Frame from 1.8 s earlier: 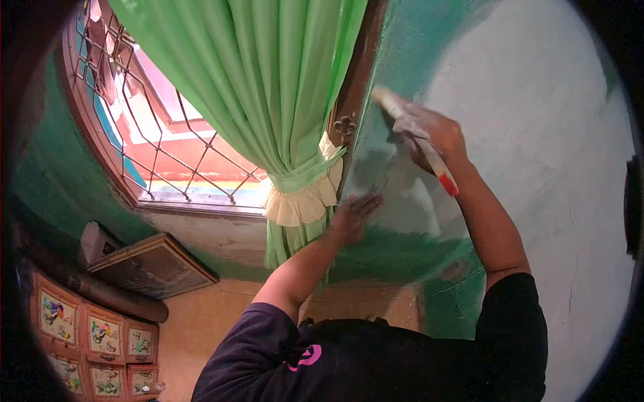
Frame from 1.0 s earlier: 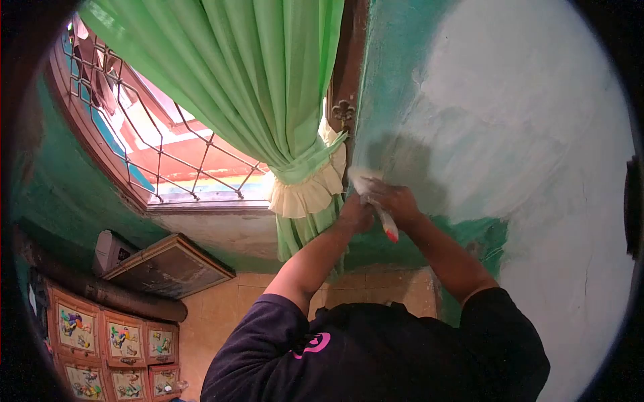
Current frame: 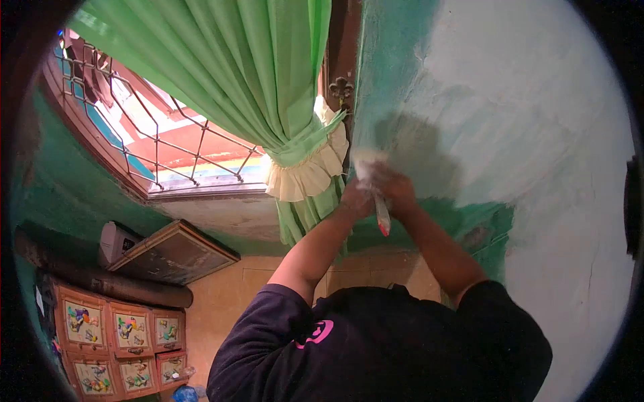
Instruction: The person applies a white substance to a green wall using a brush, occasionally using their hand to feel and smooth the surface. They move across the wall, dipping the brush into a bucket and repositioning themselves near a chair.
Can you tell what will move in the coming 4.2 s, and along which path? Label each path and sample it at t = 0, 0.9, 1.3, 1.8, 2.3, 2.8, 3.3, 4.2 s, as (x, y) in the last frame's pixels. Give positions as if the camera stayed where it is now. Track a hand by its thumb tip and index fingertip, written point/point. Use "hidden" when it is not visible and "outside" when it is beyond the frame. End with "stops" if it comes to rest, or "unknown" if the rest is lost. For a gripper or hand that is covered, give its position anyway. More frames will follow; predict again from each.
wide paintbrush with red-tipped handle: (375, 189) (411, 142) (392, 158) (383, 166) (380, 170) (374, 177) (373, 189) (375, 175)
left hand: (375, 200)/(381, 180) (371, 199)/(384, 181) (365, 207)/(378, 188) (359, 210)/(368, 197) (363, 208)/(372, 196) (362, 207)/(369, 193) (357, 210)/(366, 195) (373, 214)/(373, 194)
right hand: (371, 192)/(363, 180) (396, 143)/(393, 127) (381, 158)/(377, 149) (377, 171)/(369, 161) (372, 176)/(367, 164) (375, 185)/(371, 176) (370, 193)/(368, 177) (373, 173)/(364, 166)

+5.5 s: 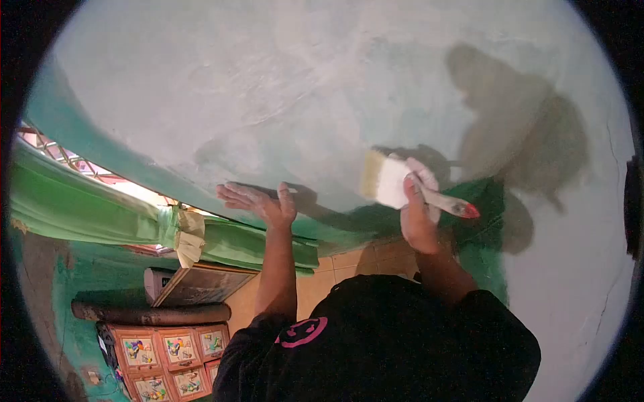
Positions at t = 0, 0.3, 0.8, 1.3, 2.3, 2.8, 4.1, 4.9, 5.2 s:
wide paintbrush with red-tipped handle: (411, 190) (460, 181) (485, 173) (519, 219) hidden hidden hidden hidden hidden
left hand: (282, 183)/(226, 185) (317, 178)/(257, 174) (374, 170)/(331, 138) (449, 204)/(443, 165) (307, 72)/outside (233, 39)/outside (268, 25)/outside (265, 26)/outside (263, 29)/outside
right hand: (410, 181)/(412, 162) (456, 174)/(468, 161) (483, 166)/(483, 160) (520, 208)/(516, 202) unknown

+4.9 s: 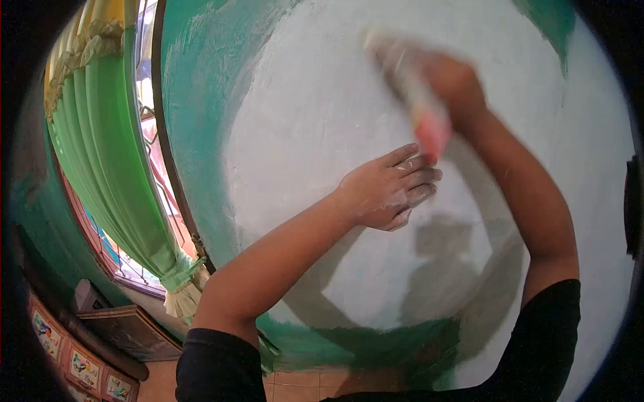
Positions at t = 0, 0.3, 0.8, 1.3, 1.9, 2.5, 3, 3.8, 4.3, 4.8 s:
wide paintbrush with red-tipped handle: (404, 85) (433, 14) (408, 58) (368, 166) (341, 65) (349, 60) (445, 285) hidden hidden hidden
left hand: (408, 211)/(431, 187) (407, 211)/(429, 186) (398, 211)/(421, 189) (339, 227)/(371, 200) (333, 229)/(359, 201) (331, 230)/(356, 203) (341, 237)/(364, 212) outside unknown
right hand: (410, 87)/(400, 65) (423, 25)/(415, 13) (395, 75)/(382, 55) (364, 157)/(340, 131) (326, 89)/(320, 66) (338, 77)/(328, 59) (424, 283)/(426, 275) unknown

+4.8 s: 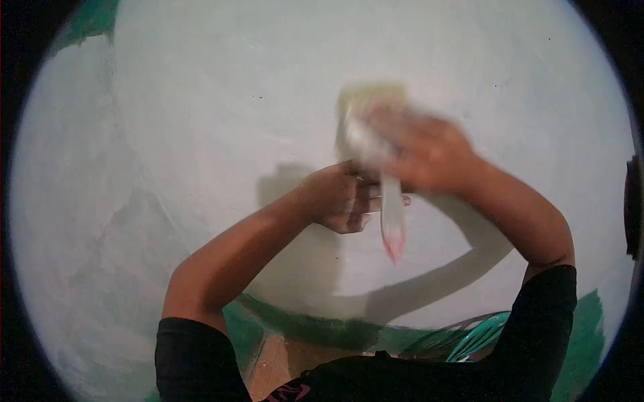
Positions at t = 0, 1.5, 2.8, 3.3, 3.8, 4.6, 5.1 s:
wide paintbrush with red-tipped handle: (380, 161) (425, 76) (364, 172) (352, 188) (340, 182) outside outside
left hand: (355, 220)/(384, 204) (374, 225)/(405, 214) (371, 227)/(398, 211) (367, 225)/(392, 207) (366, 227)/(392, 212) (361, 226)/(391, 211) (359, 226)/(389, 213)
right hand: (397, 150)/(378, 141) (409, 78)/(400, 56) (370, 164)/(354, 147) (371, 178)/(345, 163) (362, 161)/(335, 144) (410, 5)/outside (416, 31)/(409, 7)

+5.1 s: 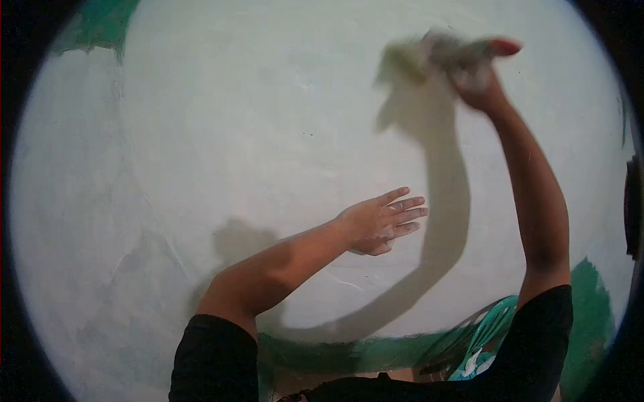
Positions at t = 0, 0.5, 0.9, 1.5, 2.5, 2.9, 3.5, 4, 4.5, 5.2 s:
wide paintbrush with red-tipped handle: (453, 55) (414, 95) (411, 195) (381, 214) (407, 128) (473, 80) (450, 219) (435, 313) (400, 328) (414, 316)
left hand: (392, 241)/(416, 225) (391, 244)/(415, 229) (391, 247)/(413, 228) (383, 246)/(399, 227) (383, 242)/(398, 224) (383, 239)/(398, 224) (376, 294)/(392, 279) (375, 337)/(384, 331) (373, 339)/(377, 332) (386, 338)/(387, 335)
right hand: (439, 80)/(434, 60) (414, 123)/(404, 101) (431, 171)/(410, 162) (393, 205)/(377, 193) (417, 141)/(412, 126) (445, 94)/(444, 79) (435, 225)/(437, 218) (434, 309)/(434, 308) (399, 323)/(399, 319) (409, 318)/(409, 310)

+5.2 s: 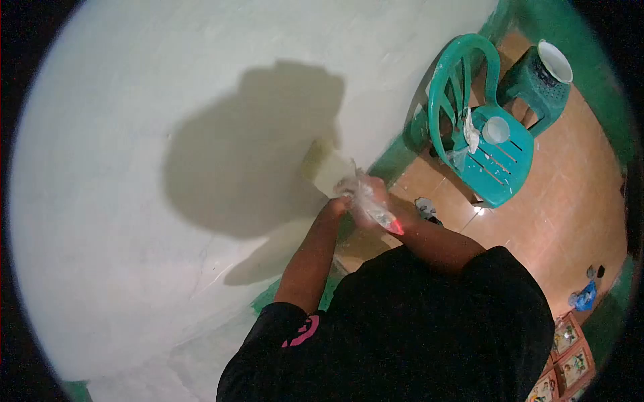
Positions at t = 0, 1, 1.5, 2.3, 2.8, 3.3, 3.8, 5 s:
wide paintbrush with red-tipped handle: (352, 188) (327, 223) (312, 232) (340, 210) (342, 199) (365, 176) (321, 178) (272, 219)
left hand: (365, 187)/(364, 180) (363, 177)/(368, 175) (361, 169)/(367, 171) (354, 172)/(367, 166) (360, 177)/(363, 167) (329, 184)/(339, 177) (279, 184)/(298, 178) (275, 228)/(286, 219)
right hand: (346, 201)/(340, 184) (326, 220)/(327, 196) (310, 231)/(313, 205) (329, 204)/(337, 185) (333, 190)/(329, 177) (359, 168)/(356, 164) (314, 176)/(311, 173) (283, 235)/(281, 229)

